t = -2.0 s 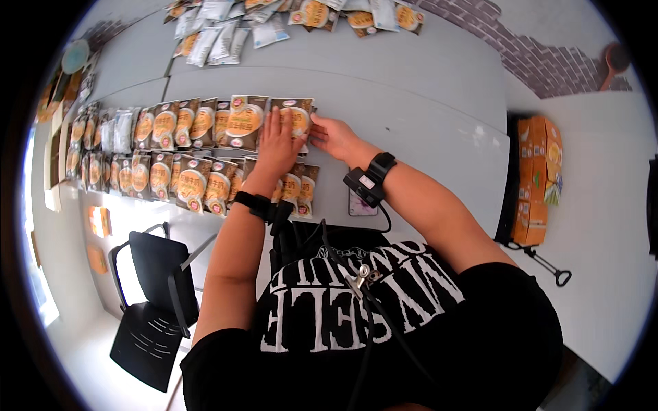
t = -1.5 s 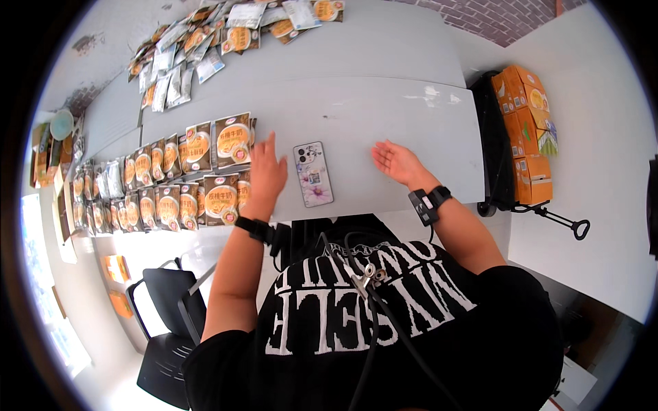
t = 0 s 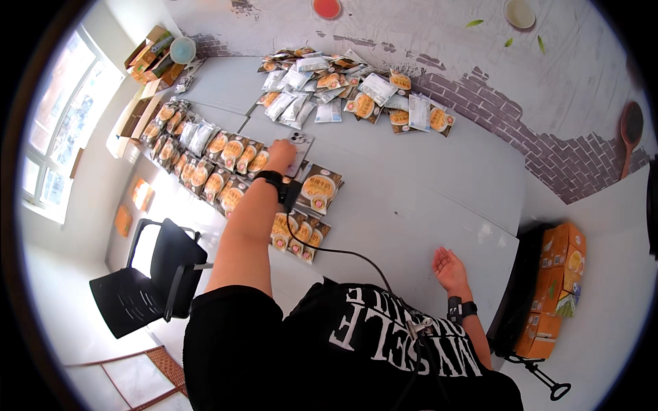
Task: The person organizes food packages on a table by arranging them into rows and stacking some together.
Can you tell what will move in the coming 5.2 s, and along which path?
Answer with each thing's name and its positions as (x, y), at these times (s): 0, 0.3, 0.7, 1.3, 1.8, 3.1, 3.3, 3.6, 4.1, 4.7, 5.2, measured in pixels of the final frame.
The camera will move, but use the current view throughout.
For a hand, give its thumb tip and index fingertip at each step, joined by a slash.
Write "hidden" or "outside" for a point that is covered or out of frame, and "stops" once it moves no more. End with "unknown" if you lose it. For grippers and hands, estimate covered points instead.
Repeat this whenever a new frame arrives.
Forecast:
smartphone with floral case: (298, 152) (282, 156) (287, 143) stops
brown and orange food packet: (363, 106) (363, 106) (363, 106) (367, 109) (368, 132) (457, 295) (458, 300) (456, 303) (468, 311) (467, 305) (466, 311)
brown and orange food packet with white back: (377, 88) (377, 88) (377, 88) (376, 89) (388, 115) (494, 320) (495, 312) (483, 312) (487, 313) (486, 308) (480, 314)
left hand: (293, 148)/(288, 149) (274, 155)/(270, 157) (307, 112)/(303, 113) (363, 113)/(364, 84) (366, 138)/(359, 122) (453, 288)/(453, 285) (456, 295)/(456, 291) (449, 300)/(442, 284) (456, 306)/(467, 286) (457, 324)/(474, 305) (463, 318)/(475, 293)
right hand: (450, 250)/(442, 250) (447, 246)/(440, 246) (437, 163)/(431, 165) (382, 97)/(390, 84) (388, 118)/(395, 117) (490, 321)/(495, 316) (483, 319)/(491, 312) (472, 320)/(487, 312) (477, 314)/(489, 303) (474, 306)/(485, 295) (476, 307)/(486, 296)

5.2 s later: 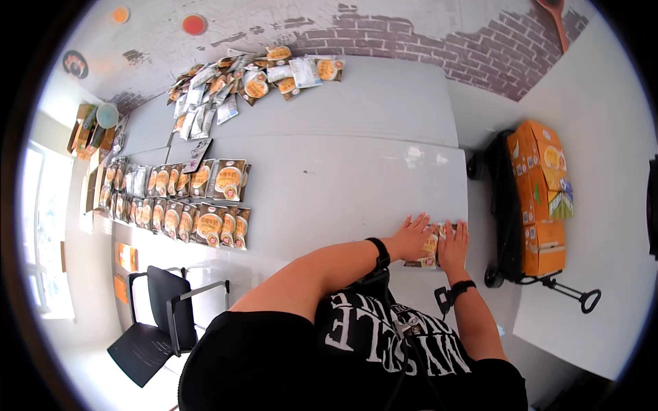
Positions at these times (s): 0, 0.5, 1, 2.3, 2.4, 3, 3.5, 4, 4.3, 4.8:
left hand: (429, 255)/(432, 224) (314, 135)/(317, 140) (285, 85)/(289, 87) (277, 111)/(282, 107) (278, 121)/(282, 117) (162, 134)/(169, 131) (89, 216)/(94, 211) (84, 222)/(93, 212) (76, 203)/(89, 179) unknown
right hand: (443, 239)/(449, 223) (407, 154)/(406, 155) (291, 106)/(295, 111) (302, 186)/(296, 187) (304, 181)/(301, 181) (454, 119)/(448, 118) (585, 171)/(576, 166) (574, 157)/(565, 152) (569, 144)/(555, 137) (565, 126)/(544, 86)

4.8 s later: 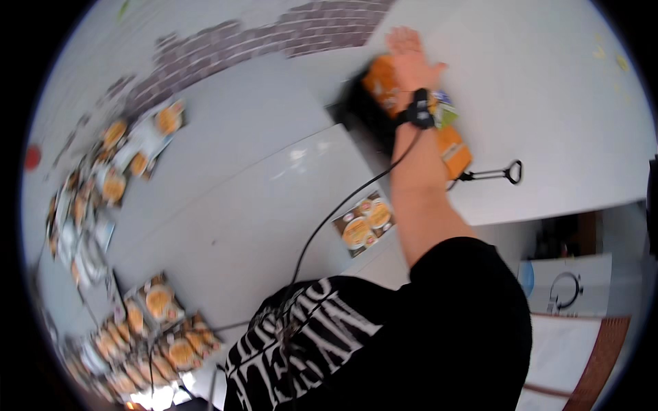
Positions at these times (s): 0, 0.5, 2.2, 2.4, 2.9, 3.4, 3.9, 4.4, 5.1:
brown and orange food packet: (140, 163) (140, 163) (142, 166) (182, 218) (269, 258) (290, 263) stops
brown and orange food packet: (170, 118) (170, 118) (167, 134) (218, 173) (318, 238) (329, 246) stops
right hand: (448, 63)/(418, 32) (424, 36)/(386, 11) (190, 139)/(181, 129) (236, 176)/(230, 172) (333, 245)/(326, 234) (350, 242)/(344, 231) (318, 260)/(308, 238) (316, 258)/(306, 239) (288, 218)/(284, 212)

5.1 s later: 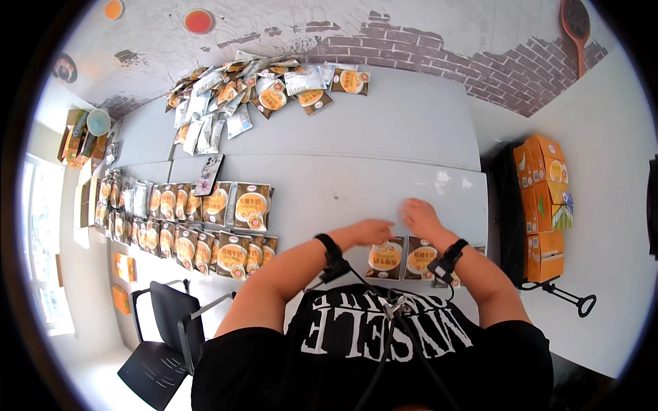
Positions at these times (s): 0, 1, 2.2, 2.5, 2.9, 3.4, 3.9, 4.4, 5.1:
brown and orange food packet: (351, 81) (346, 82) (358, 176) (353, 234) (353, 254) stops
brown and orange food packet with white back: (303, 80) (312, 81) (290, 157) (300, 233) (316, 255) (315, 256) (318, 254) (313, 261) (313, 261)
left hand: (389, 235)/(389, 223) (309, 95)/(316, 72) (292, 154)/(301, 151) (304, 231)/(308, 225) (317, 253)/(317, 246) (323, 254)/(315, 233) (329, 254)/(323, 232) (309, 227)/(310, 220) (100, 211)/(102, 187)
right hand: (404, 217)/(402, 211) (357, 91)/(355, 74) (361, 176)/(361, 174) (360, 232)/(358, 228) (358, 254)/(358, 248) (359, 260)/(358, 239) (350, 273)/(340, 252) (323, 302)/(318, 302) (363, 306)/(338, 285)

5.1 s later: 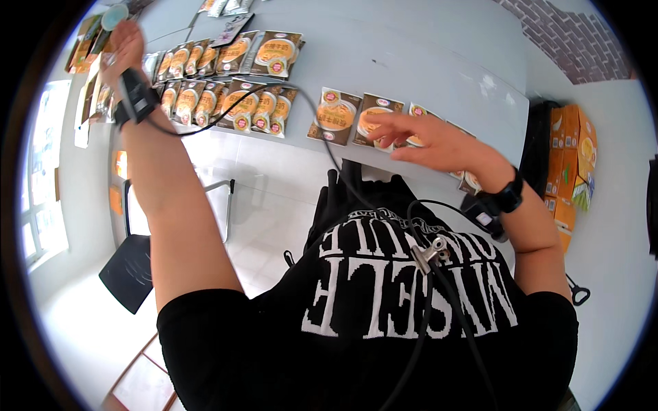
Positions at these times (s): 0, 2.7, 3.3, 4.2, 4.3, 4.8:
right hand: (397, 157)/(370, 123) (468, 255)/(454, 240) (464, 253)/(461, 250) (473, 247)/(473, 242) (472, 244)/(472, 240) (458, 271)/(452, 273)

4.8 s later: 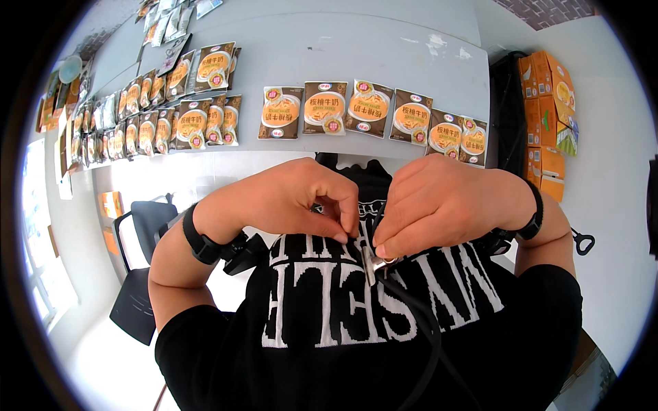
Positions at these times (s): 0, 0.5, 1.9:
left hand: (341, 235)/(346, 231) (89, 236)/(108, 123) outside
right hand: (407, 248)/(397, 252) (419, 245)/(381, 219) outside

